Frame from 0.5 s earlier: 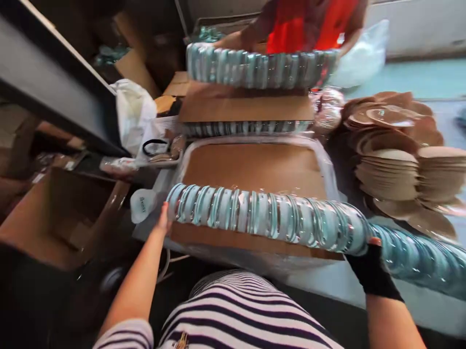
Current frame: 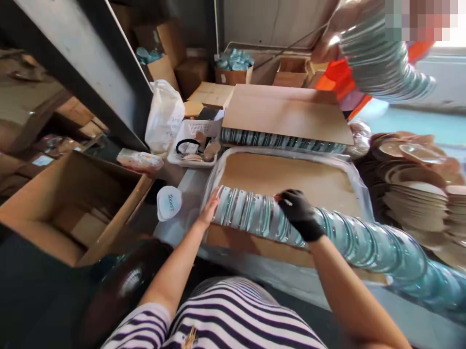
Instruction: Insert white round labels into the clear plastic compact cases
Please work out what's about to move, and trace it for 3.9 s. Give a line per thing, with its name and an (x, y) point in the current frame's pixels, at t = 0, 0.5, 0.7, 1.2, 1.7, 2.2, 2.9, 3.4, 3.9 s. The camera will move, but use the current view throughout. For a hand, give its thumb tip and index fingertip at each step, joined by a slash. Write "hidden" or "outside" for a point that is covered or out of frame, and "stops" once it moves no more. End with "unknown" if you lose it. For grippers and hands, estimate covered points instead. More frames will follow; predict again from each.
left hand: (218, 196)/(219, 186) (221, 195)/(222, 186) (220, 193)/(223, 184) (231, 202)/(231, 187) (233, 205)/(238, 196) (235, 205)/(238, 194) (242, 210)/(244, 197) (250, 215)/(253, 200) (264, 221)/(270, 206)
right hand: (279, 196)/(277, 199) (224, 188)/(224, 190) (222, 204)/(224, 203) (242, 199)/(245, 200) (238, 201)/(236, 198) (239, 229)/(243, 232) (247, 206)/(246, 204) (250, 238)/(249, 235) unknown

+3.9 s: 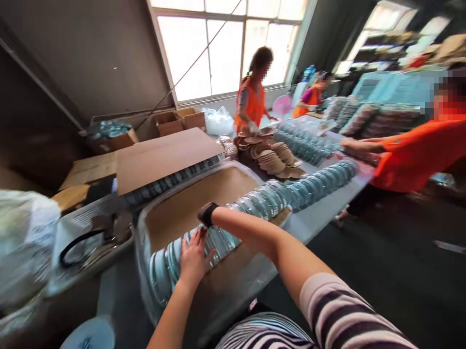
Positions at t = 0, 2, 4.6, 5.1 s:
left hand: (210, 244)/(207, 228) (225, 240)/(221, 224) (247, 222)/(240, 206) (244, 221)/(238, 206)

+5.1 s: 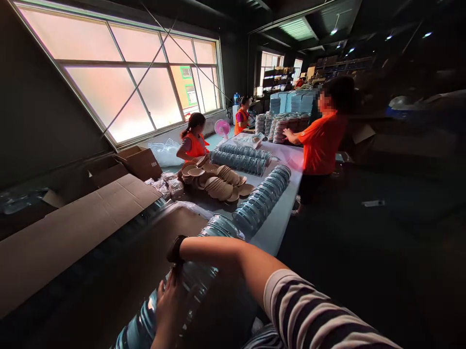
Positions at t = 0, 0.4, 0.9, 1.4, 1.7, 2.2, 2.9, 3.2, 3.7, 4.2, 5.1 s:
left hand: (189, 286)/(180, 267) (192, 284)/(181, 265) (206, 261)/(192, 246) (205, 260)/(193, 247) (205, 260)/(193, 247) (211, 256)/(198, 240) (216, 252)/(203, 236) (221, 244)/(206, 229) (224, 239)/(212, 226) (225, 238)/(211, 225) unknown
right hand: (174, 262)/(176, 265) (203, 279)/(204, 278) (196, 239)/(198, 237) (184, 242)/(190, 238) (205, 250)/(205, 251) (217, 243)/(219, 243) (229, 253)/(229, 253) (222, 230)/(223, 231) (206, 221)/(206, 221) (241, 245)/(243, 246) outside

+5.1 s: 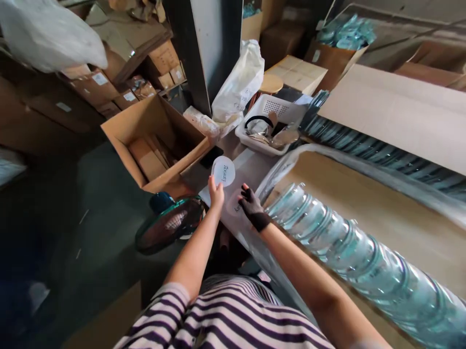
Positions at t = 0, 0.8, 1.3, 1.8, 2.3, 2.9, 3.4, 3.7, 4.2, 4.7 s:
stack of white round labels: (223, 172) (222, 177) (223, 207) (224, 199) (248, 205) outside outside outside outside outside
left hand: (219, 184)/(212, 177) (215, 184)/(204, 173) (220, 208)/(220, 201) (220, 199)/(218, 191) (239, 200)/(242, 196) outside outside outside outside outside
right hand: (238, 198)/(241, 186) (231, 186)/(230, 184) (229, 213)/(227, 210) (230, 205)/(230, 201) (254, 196)/(259, 183) outside outside outside outside outside

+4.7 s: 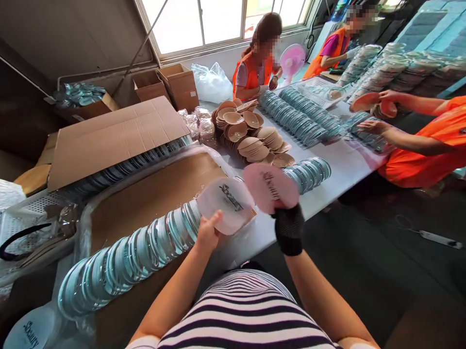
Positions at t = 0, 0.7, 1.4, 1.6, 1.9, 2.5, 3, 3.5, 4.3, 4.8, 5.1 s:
stack of white round labels: (226, 205) (229, 166) (231, 167) (232, 165) (223, 179) (212, 173) (214, 174) (212, 175) (197, 196) (195, 180) (200, 184)
white round label: (270, 188) (253, 201) hidden hidden hidden hidden hidden hidden hidden hidden hidden
white round label: hidden (231, 163) (233, 163) (234, 162) (231, 177) (238, 207) hidden hidden hidden hidden hidden
white round label: hidden hidden hidden hidden hidden (214, 169) (215, 170) (214, 170) (204, 190) (243, 233) (229, 214)
left hand: (221, 209)/(217, 201) (227, 172)/(223, 166) (229, 173)/(223, 165) (231, 173)/(224, 166) (227, 185)/(222, 180) (211, 180)/(206, 173) (212, 181)/(207, 174) (214, 181)/(205, 174) (203, 200)/(200, 196) (194, 188)/(191, 180) (197, 190)/(194, 183)
right hand: (274, 204)/(272, 199) (257, 196)/(261, 196) (248, 198)/(246, 206) (258, 166)/(254, 163) (240, 184)/(238, 176) (243, 216)/(247, 212) (237, 208)/(239, 210) (233, 204)/(228, 205) (212, 198)/(212, 194) (253, 247)/(257, 240) (235, 225)/(237, 219)

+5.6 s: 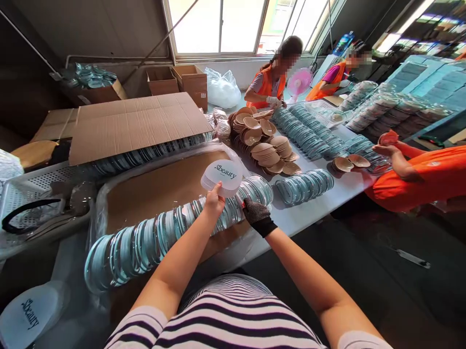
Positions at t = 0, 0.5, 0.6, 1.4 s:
stack of white round labels: (223, 176) (222, 178) (225, 176) (203, 176)
white round label: (225, 173) (224, 174) (228, 172) (253, 214)
left hand: (221, 182)/(216, 176) (221, 183)/(216, 176) (223, 183)/(216, 176) (202, 183)/(199, 177)
right hand: (244, 204)/(245, 205) (242, 207)/(237, 214) (247, 194)/(244, 196) (265, 220)/(264, 215)

